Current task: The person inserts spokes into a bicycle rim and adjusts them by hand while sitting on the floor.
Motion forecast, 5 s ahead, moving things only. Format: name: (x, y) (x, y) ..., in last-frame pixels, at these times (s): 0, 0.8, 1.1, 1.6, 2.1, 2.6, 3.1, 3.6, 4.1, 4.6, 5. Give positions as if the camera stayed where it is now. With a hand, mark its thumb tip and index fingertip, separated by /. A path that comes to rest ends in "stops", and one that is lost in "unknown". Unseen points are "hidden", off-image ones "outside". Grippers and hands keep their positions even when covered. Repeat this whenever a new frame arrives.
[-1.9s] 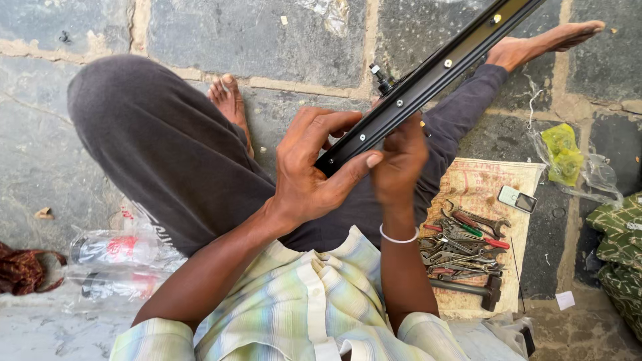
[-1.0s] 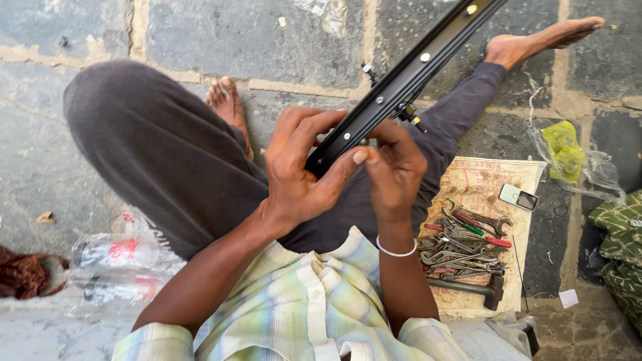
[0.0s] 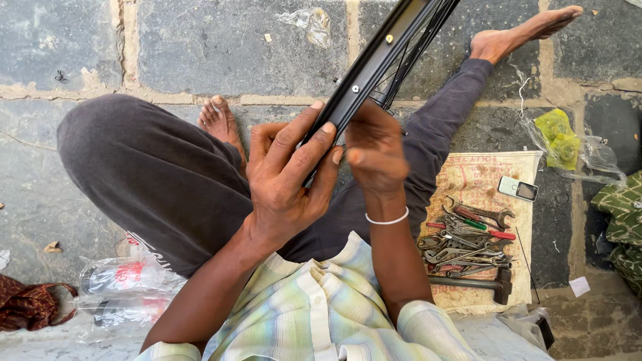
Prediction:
black spoked bicycle wheel: (381, 64) (379, 70) (379, 77) (375, 83) (383, 82) (385, 81) (382, 63) (386, 77) (388, 73) (384, 74) (382, 76)
left hand: (338, 147)/(330, 124) (341, 150)/(331, 123) (344, 154)/(316, 110) (345, 153)/(314, 114) (349, 152)/(316, 114) (351, 153)/(319, 113) (352, 137)/(315, 71) (349, 160)/(332, 137) (351, 161)/(336, 133) stops
right hand: (337, 147)/(341, 106) (339, 131)/(346, 90) (341, 138)/(347, 94) (348, 146)/(351, 107) (347, 149)/(346, 106) (344, 125)/(353, 89) (354, 145)/(359, 130) (358, 152)/(353, 129) (355, 145)/(355, 131) (341, 151)/(355, 112) (343, 152)/(349, 126)

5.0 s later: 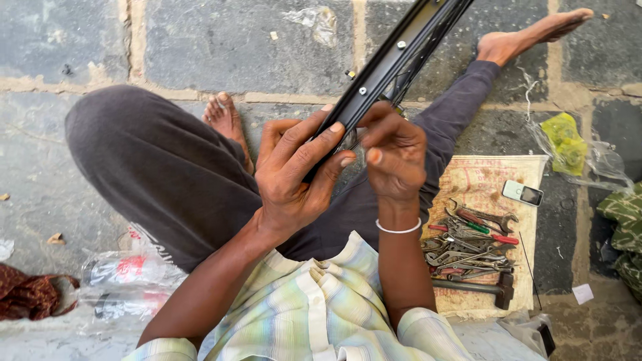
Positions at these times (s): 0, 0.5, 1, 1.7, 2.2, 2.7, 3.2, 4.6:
black spoked bicycle wheel: (391, 68) (393, 75) (393, 76) (402, 76) (399, 78) (395, 77) (410, 70) (396, 62)
left hand: (356, 153)/(341, 121) (359, 154)/(326, 109) (361, 161)/(337, 116) (360, 159)/(330, 118) (360, 163)/(336, 119) (360, 161)/(335, 117) (360, 153)/(340, 105) (352, 150)/(337, 124)
right hand: (349, 146)/(356, 119) (354, 151)/(362, 108) (352, 136)/(363, 109) (356, 141)/(364, 109) (351, 157)/(361, 136) (342, 143)/(352, 114) (368, 142)/(370, 128) (349, 148)/(348, 122)

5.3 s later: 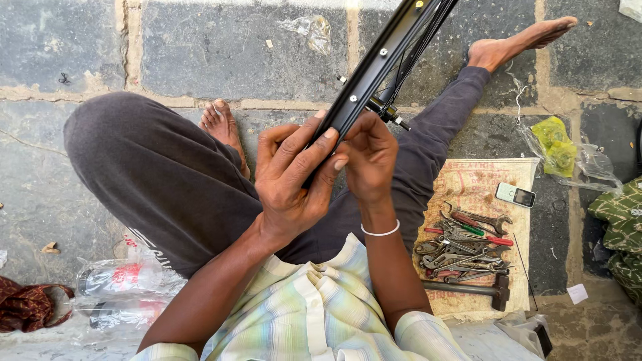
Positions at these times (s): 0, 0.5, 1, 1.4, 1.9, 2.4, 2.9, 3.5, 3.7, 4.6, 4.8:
black spoked bicycle wheel: (381, 70) (378, 81) (386, 83) (385, 80) (377, 83) (393, 85) (397, 85) (397, 82) (389, 78) (389, 80) (384, 81)
left hand: (345, 159)/(330, 132) (342, 156)/(311, 118) (349, 163)/(315, 126) (351, 162)/(320, 120) (345, 159)/(308, 120) (351, 165)/(320, 135) (351, 173)/(326, 125) (342, 159)/(340, 134) (341, 159)/(334, 137) stops
right hand: (334, 143)/(342, 122) (339, 154)/(337, 118) (359, 155)/(352, 124) (353, 163)/(356, 112) (343, 155)/(341, 112) (340, 163)/(343, 118) (343, 146)/(354, 130) (361, 144)/(371, 129) (351, 149)/(354, 126) (338, 151)/(350, 125) (343, 158)/(347, 132)

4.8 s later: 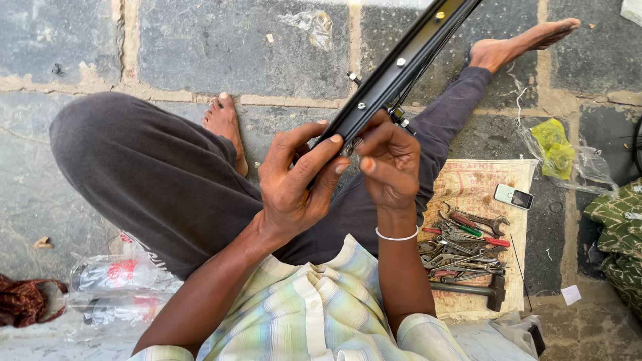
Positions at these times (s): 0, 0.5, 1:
left hand: (350, 160)/(339, 136) (353, 160)/(341, 134) (355, 160)/(328, 122)
right hand: (347, 157)/(352, 130) (347, 160)/(356, 108) (359, 157)/(361, 112)

